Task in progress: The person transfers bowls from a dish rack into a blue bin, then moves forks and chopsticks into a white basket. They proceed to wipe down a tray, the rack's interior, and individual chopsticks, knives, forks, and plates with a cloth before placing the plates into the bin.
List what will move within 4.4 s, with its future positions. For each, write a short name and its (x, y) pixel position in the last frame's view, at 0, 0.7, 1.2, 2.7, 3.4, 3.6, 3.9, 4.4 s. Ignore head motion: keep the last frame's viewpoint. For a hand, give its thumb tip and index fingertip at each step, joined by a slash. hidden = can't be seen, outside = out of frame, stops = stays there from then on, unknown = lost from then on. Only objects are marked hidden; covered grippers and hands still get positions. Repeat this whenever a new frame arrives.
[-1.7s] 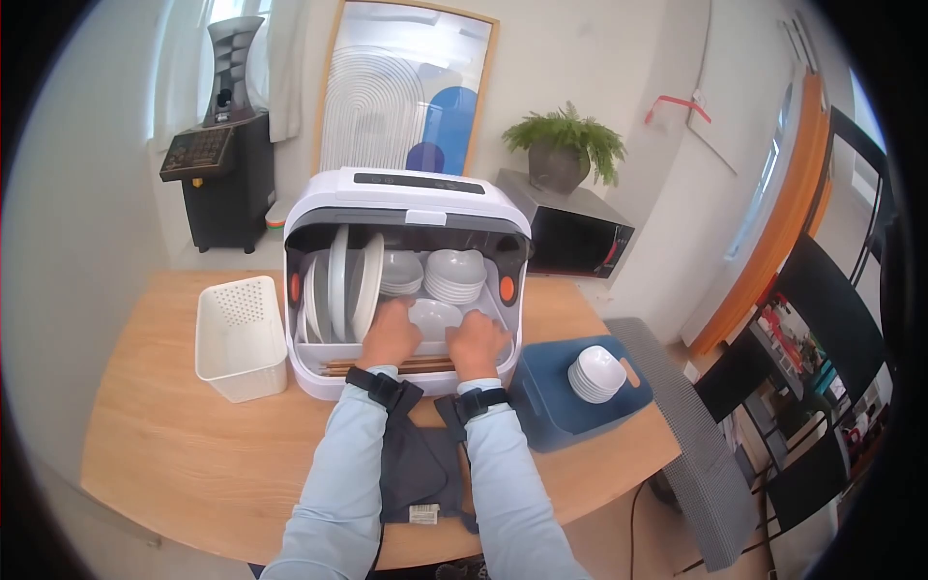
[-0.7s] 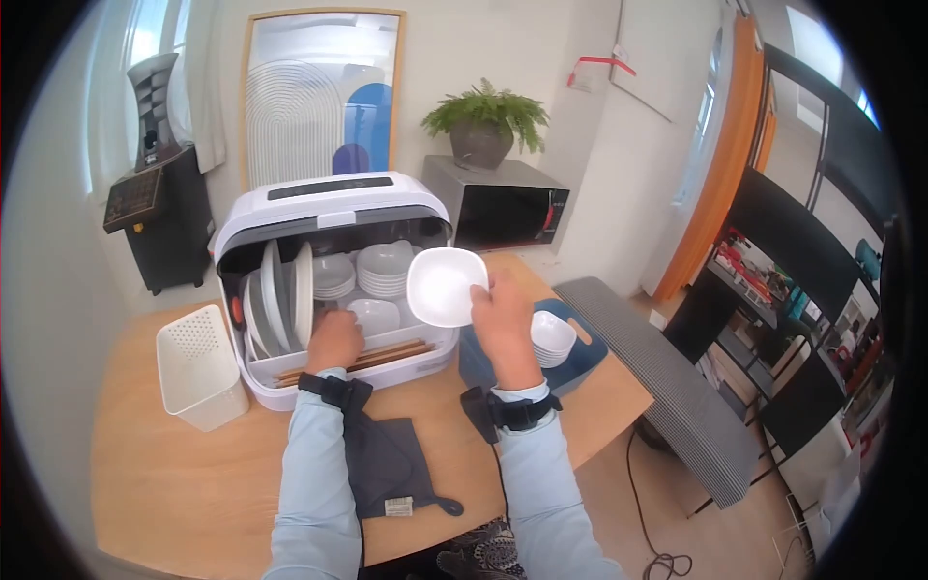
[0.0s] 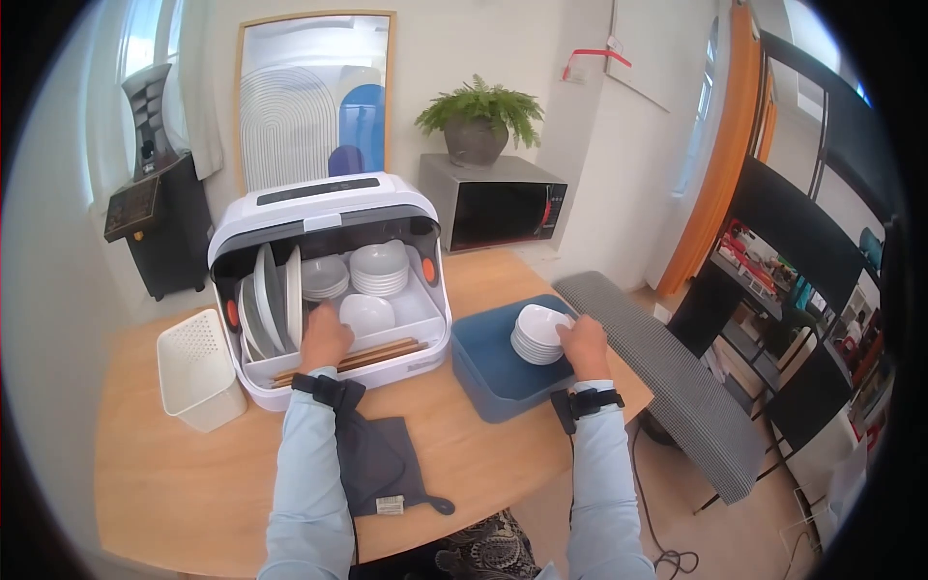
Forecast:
small white square dish: (365, 315) (376, 289) (490, 308) (547, 323) stops
small white square dish: (323, 271) (323, 271) (323, 271) (323, 271) (323, 271) (333, 268) (337, 267) (385, 307)
left hand: (337, 324)/(337, 321) (347, 296)/(346, 293) (383, 316)/(381, 316) (354, 325)/(340, 316) (334, 295)/(331, 287) (330, 285)/(330, 284) (329, 280)/(330, 279) (359, 349)/(381, 331)
right hand: (559, 327)/(575, 330) (429, 338)/(445, 333) (510, 322)/(518, 318) (403, 366)/(408, 349) (410, 372)/(411, 356) (410, 372)/(411, 355) (410, 373)/(411, 356) (424, 337)/(420, 344)

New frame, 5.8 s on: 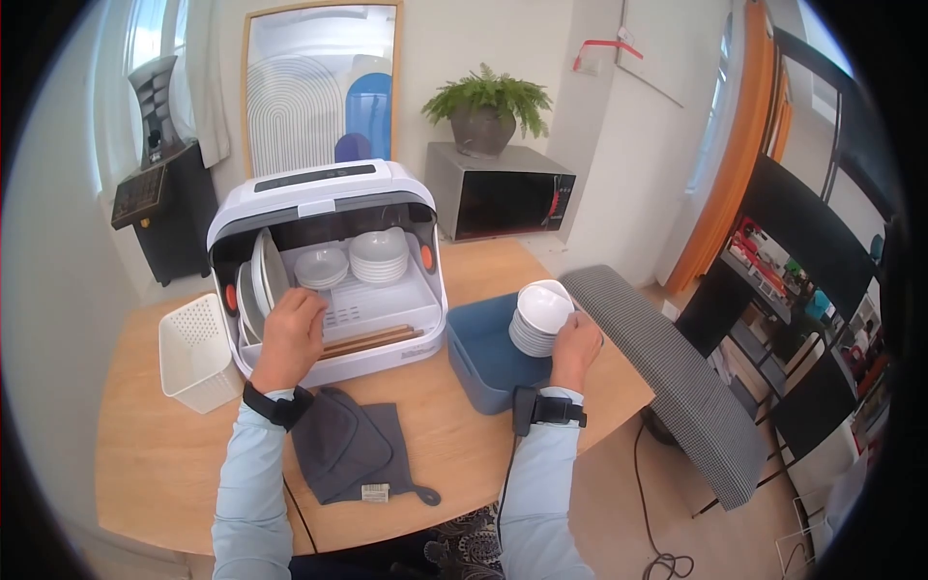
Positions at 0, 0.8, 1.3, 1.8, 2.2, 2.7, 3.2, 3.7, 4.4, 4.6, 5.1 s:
small white square dish: (320, 264) (320, 264) (320, 264) (326, 262) (322, 263) (371, 307) (397, 305) (553, 305) stops
left hand: (320, 313)/(321, 309) (315, 327)/(316, 314) (325, 294)/(314, 287) (310, 267)/(305, 265) (301, 267)/(290, 257) (340, 323)/(334, 315) (354, 317)/(352, 320) (356, 326)/(353, 330) (332, 323)/(324, 327) (325, 323)/(318, 326) (315, 317)/(306, 313)
right hand: (571, 316)/(573, 321) (462, 318)/(475, 304) (383, 359)/(392, 347) (388, 358)/(392, 343) (386, 357)/(391, 345) (397, 326)/(401, 340) (426, 319)/(432, 330) (577, 301)/(584, 314) (535, 294)/(547, 292) (450, 294)/(465, 290) (366, 329)/(378, 316)

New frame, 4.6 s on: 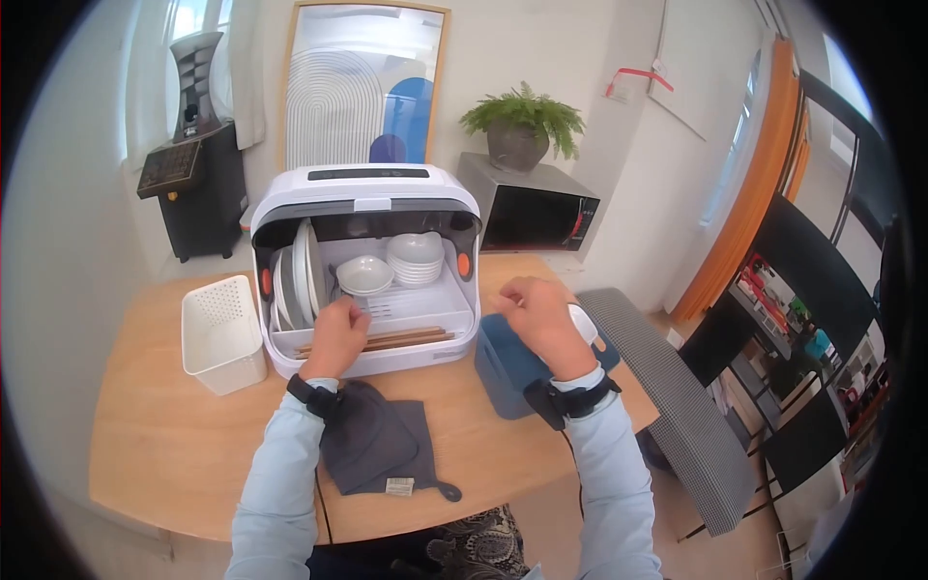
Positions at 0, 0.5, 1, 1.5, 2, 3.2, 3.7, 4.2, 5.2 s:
small white square dish: (364, 273) (364, 273) (364, 273) (366, 279) (387, 285) (577, 317) stops
left hand: (365, 317)/(356, 319) (355, 311)/(345, 305) (356, 276)/(349, 273) (344, 269)/(338, 269) (359, 281)/(355, 276) (388, 312)/(378, 315) (370, 308)/(360, 310) (375, 309)/(365, 306) (367, 284)/(364, 272)
right hand: (495, 301)/(508, 299) (402, 327)/(414, 316) (413, 328)/(419, 314) (417, 321)/(422, 312) (420, 304)/(418, 310) (601, 324)/(597, 330) (592, 314)/(601, 318) (426, 336)/(436, 323) (435, 341)/(437, 334)

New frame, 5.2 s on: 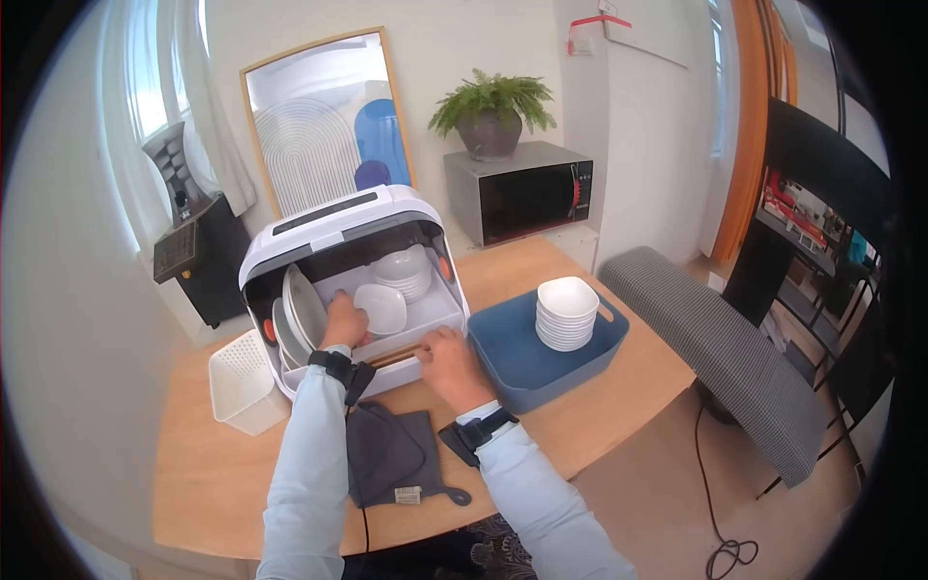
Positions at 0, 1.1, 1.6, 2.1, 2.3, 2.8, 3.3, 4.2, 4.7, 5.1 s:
small white square dish: (378, 309) (404, 327) (522, 299) (573, 293) stops
left hand: (356, 311)/(353, 300) (387, 355)/(381, 360) (374, 352)/(377, 357) (374, 355)/(373, 361) (374, 355)/(374, 361) (478, 329)/(475, 303) (547, 316)/(555, 285) (379, 351)/(373, 337) (368, 360)/(365, 348) (364, 349)/(360, 342)
right hand: (423, 350)/(425, 344) (422, 338)/(424, 327) (544, 308)/(550, 283) (594, 283)/(594, 292) (589, 288)/(599, 297) (585, 325)/(591, 301) (579, 323)/(593, 297) (558, 327)/(559, 319) (403, 297)/(420, 298) (400, 318)/(416, 316)

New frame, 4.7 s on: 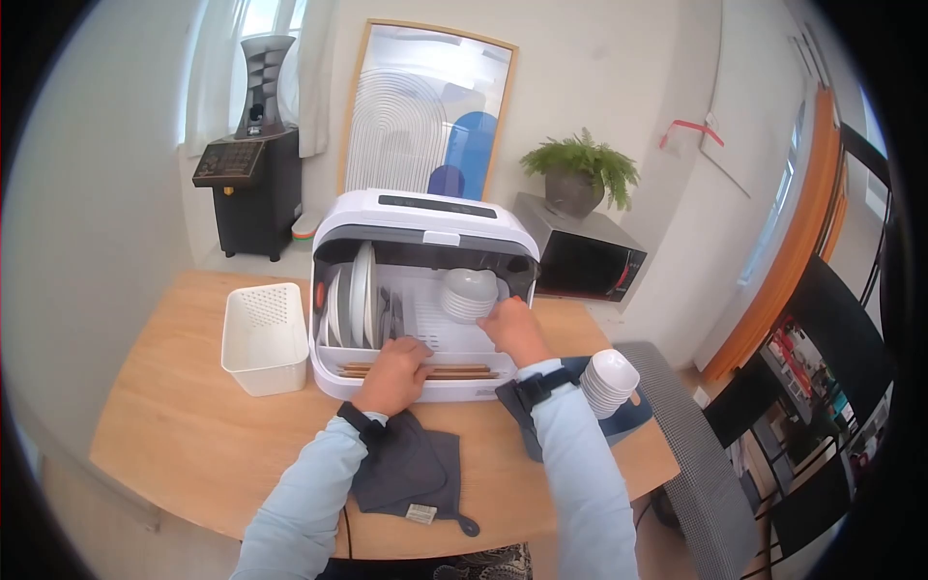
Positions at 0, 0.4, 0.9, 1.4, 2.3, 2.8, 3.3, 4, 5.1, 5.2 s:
white round bowl with tab: (470, 284) (470, 284) (470, 284) (466, 283) (439, 327) (552, 347) (558, 408) stops
left hand: (428, 369)/(429, 357) (427, 357)/(424, 348) (468, 278)/(440, 287) (443, 278)/(439, 277) (404, 308)/(409, 292) (431, 324)/(433, 320) (427, 334)/(427, 334) (411, 334)/(407, 334) (453, 291)/(436, 299) (445, 293)/(435, 296)
right hand: (479, 321)/(493, 327) (461, 337)/(473, 340) (506, 320)/(505, 319) (506, 323)/(503, 324) (476, 326)/(482, 326) (592, 352)/(596, 360) (587, 402)/(593, 408) (580, 388)/(593, 392) (475, 370)/(477, 366) (478, 371)/(480, 368)

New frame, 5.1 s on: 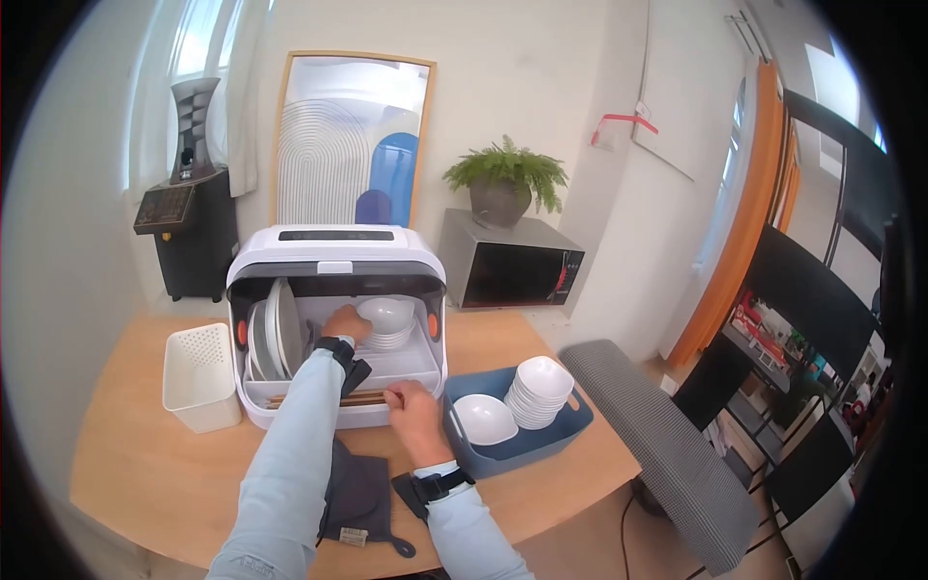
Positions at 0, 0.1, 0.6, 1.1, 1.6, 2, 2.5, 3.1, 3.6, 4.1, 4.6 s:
white round bowl with tab: (386, 315) (384, 316) (375, 340) (386, 379) (503, 388) (484, 415) stops
white round bowl with tab: hidden hidden hidden (385, 327) (385, 327) (385, 327) (385, 327) (385, 327) (385, 327) (377, 332) (386, 367)
left hand: (368, 316)/(354, 326) (361, 319)/(353, 323) (341, 341)/(344, 351) (347, 359)/(344, 380) (344, 367)/(340, 386) (346, 367)/(340, 385) (346, 371)/(340, 387) (353, 365)/(345, 379) (362, 331)/(350, 336) (348, 338)/(348, 347) (349, 354)/(349, 377)
right hand: (390, 393)/(392, 389) (392, 394)/(394, 390) (405, 375)/(417, 368) (422, 378)/(426, 379) (539, 384)/(548, 384) (511, 410)/(521, 419) (480, 376)/(494, 380) (391, 388)/(396, 386) (391, 391)/(396, 388) (396, 388)/(411, 370) (405, 386)/(413, 379)

